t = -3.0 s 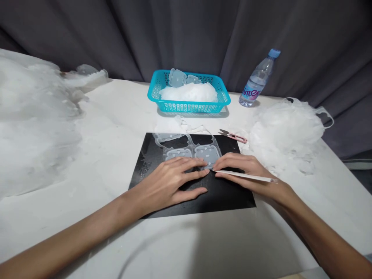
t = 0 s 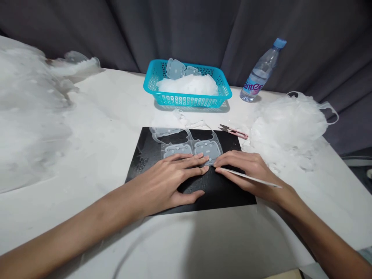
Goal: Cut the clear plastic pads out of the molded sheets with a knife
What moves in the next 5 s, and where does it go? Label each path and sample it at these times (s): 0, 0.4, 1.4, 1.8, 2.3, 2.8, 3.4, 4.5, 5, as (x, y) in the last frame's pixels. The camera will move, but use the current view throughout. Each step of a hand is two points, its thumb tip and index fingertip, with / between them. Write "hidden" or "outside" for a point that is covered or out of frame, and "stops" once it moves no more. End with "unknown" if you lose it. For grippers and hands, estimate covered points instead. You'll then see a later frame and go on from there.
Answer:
white craft knife: (248, 177) (243, 185) (225, 198) (257, 138) (242, 184) (236, 163) (231, 183) (228, 185) (232, 164)
clear molded plastic sheet: (188, 139) (188, 139) (184, 138) (191, 138) (183, 135) (185, 132) (184, 135) (185, 139) (185, 140)
clear plastic pad: (207, 150) (207, 150) (200, 153) (219, 138) (194, 154) (197, 154) (195, 161) (191, 165) (192, 175)
clear plastic pad: (178, 151) (178, 150) (172, 150) (192, 149) hidden hidden hidden hidden (186, 155)
left hand: (203, 194)/(210, 169) (202, 190)/(209, 171) (203, 164)/(202, 174) (195, 173)/(194, 180) (203, 157)/(204, 167) (198, 156)/(203, 153) (206, 166)/(205, 166) (204, 165)/(201, 167) (202, 178)/(195, 177)
right hand: (222, 171)/(217, 169) (218, 170)/(213, 169) (204, 173)/(197, 168) (231, 129)/(226, 136) (211, 175)/(197, 167) (207, 162)/(209, 168) (211, 171)/(209, 174) (209, 168)/(210, 172) (213, 153)/(213, 155)

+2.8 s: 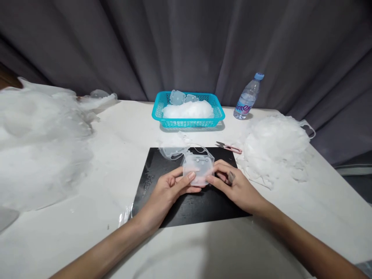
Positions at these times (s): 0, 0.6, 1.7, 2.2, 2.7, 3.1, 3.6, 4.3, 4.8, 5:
white craft knife: (230, 177) (227, 195) (225, 197) (227, 179) (203, 180) (198, 171) (215, 175) (214, 175) (213, 182) (212, 182)
clear molded plastic sheet: (187, 153) (186, 155) (187, 158) (187, 159) (187, 164) (189, 163) (190, 164) (188, 164) stops
clear plastic pad: (198, 170) (196, 177) (193, 180) (194, 189) (198, 200) (207, 205) (197, 194) (190, 190) (190, 195) (190, 194)
left hand: (198, 173)/(203, 169) (205, 181)/(205, 181) (203, 180)/(202, 182) (202, 192)/(197, 191) (199, 188)/(196, 203) (206, 195)/(197, 213) (199, 189)/(198, 192) (189, 185)/(184, 191) (195, 186)/(193, 189) (193, 188)/(190, 193)
right hand: (205, 177)/(208, 182) (209, 185)/(208, 188) (208, 182)/(209, 186) (210, 169)/(211, 170) (197, 178)/(200, 178) (204, 173)/(205, 170) (199, 179)/(202, 179) (200, 170)/(201, 167) (200, 183)/(198, 188) (200, 182)/(199, 186)

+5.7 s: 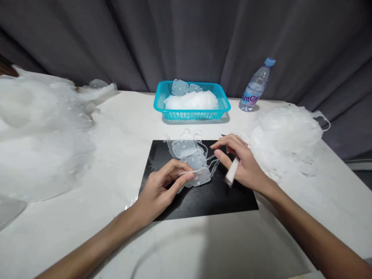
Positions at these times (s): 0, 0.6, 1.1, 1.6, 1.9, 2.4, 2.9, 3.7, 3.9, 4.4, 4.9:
white craft knife: (232, 170) (229, 189) (227, 191) (224, 189) (230, 174) (225, 161) (231, 147) (202, 96) (206, 105) (195, 199) (199, 200)
clear molded plastic sheet: (193, 156) (186, 156) (186, 157) (186, 158) (185, 156) (187, 157) (188, 157) (184, 160) (178, 161) stops
clear plastic pad: (196, 177) (192, 181) (192, 177) (191, 177) (199, 172) (207, 154) (209, 156) (196, 98) (188, 99) hidden hidden
clear plastic pad: (195, 162) (195, 162) (195, 162) (195, 162) (193, 164) (191, 167) (194, 178) (184, 173) (176, 177) stops
left hand: (191, 175)/(191, 175) (189, 181)/(189, 178) (189, 175)/(190, 173) (188, 165)/(191, 171) (185, 176)/(195, 163) (184, 181)/(193, 172) (190, 184)/(202, 171) (180, 201)/(194, 185) (177, 192)/(187, 177) (168, 179)/(166, 173) (163, 182)/(157, 178)
right hand: (215, 154)/(213, 151) (206, 174)/(204, 174) (205, 173)/(203, 172) (203, 172)/(200, 169) (208, 163)/(207, 162) (217, 149)/(219, 151) (219, 147)/(219, 147) (207, 97)/(203, 95) (202, 95)/(201, 96) (179, 163)/(171, 164) (182, 167)/(174, 167)

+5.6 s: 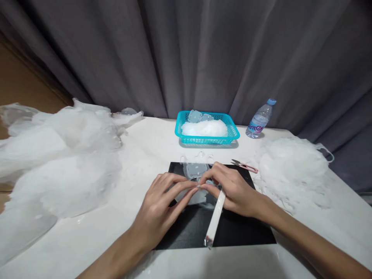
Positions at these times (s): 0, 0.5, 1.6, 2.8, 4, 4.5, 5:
white craft knife: (216, 215) (230, 128) (249, 215) (255, 220) (249, 231) (245, 229) (243, 232)
clear molded plastic sheet: (201, 177) (201, 177) (209, 183) (208, 183) (210, 183) (211, 182) (213, 183)
clear plastic pad: (205, 195) (205, 195) (214, 192) (214, 192) (215, 191) (213, 190) (214, 193)
left hand: (190, 191)/(198, 185) (202, 214)/(211, 205) (209, 233)/(218, 207) (213, 242)/(214, 206) (213, 232)/(217, 207) (213, 208)/(209, 215) (209, 206)/(206, 210)
right hand: (204, 189)/(201, 187) (230, 120)/(230, 122) (220, 209)/(219, 209) (224, 209)/(223, 210) (221, 208)/(220, 210) (220, 203)/(216, 197) (217, 206)/(212, 203)

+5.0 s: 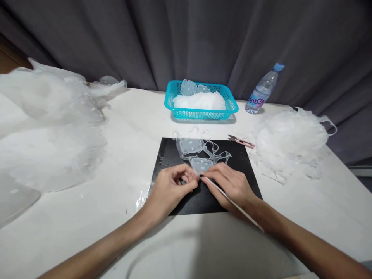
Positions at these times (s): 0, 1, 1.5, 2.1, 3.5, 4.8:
white craft knife: (231, 201) (265, 190) (233, 184) (219, 177) (223, 183) (203, 160)
clear plastic pad: (202, 165) (192, 164) (193, 159) (197, 169) (193, 183) (201, 179)
left hand: (199, 180)/(196, 184) (198, 165)/(202, 170) (197, 162)/(199, 167) (209, 175)/(207, 180) (205, 178)/(194, 193) (194, 188)/(205, 185)
right hand: (207, 179)/(201, 177) (223, 168)/(217, 173) (207, 172)/(209, 174) (216, 169)/(217, 171) (201, 172)/(196, 162) (206, 153)/(205, 155)

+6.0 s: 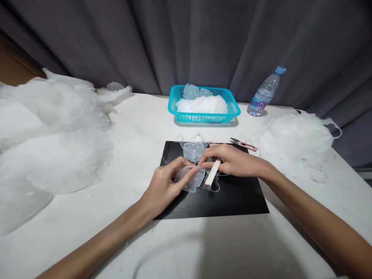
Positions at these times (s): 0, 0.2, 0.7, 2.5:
white craft knife: (213, 173) (210, 172) (229, 141) (327, 106)
clear molded plastic sheet: (200, 159) (201, 160) (211, 154) (313, 124)
clear plastic pad: (191, 178) (196, 184) (194, 171) (191, 171)
left hand: (198, 169)/(195, 173) (199, 179)/(200, 179) (193, 167)/(192, 167) (189, 153)/(188, 158)
right hand: (204, 167)/(201, 170) (204, 161)/(204, 164) (223, 138)/(221, 136) (318, 111)/(318, 116)

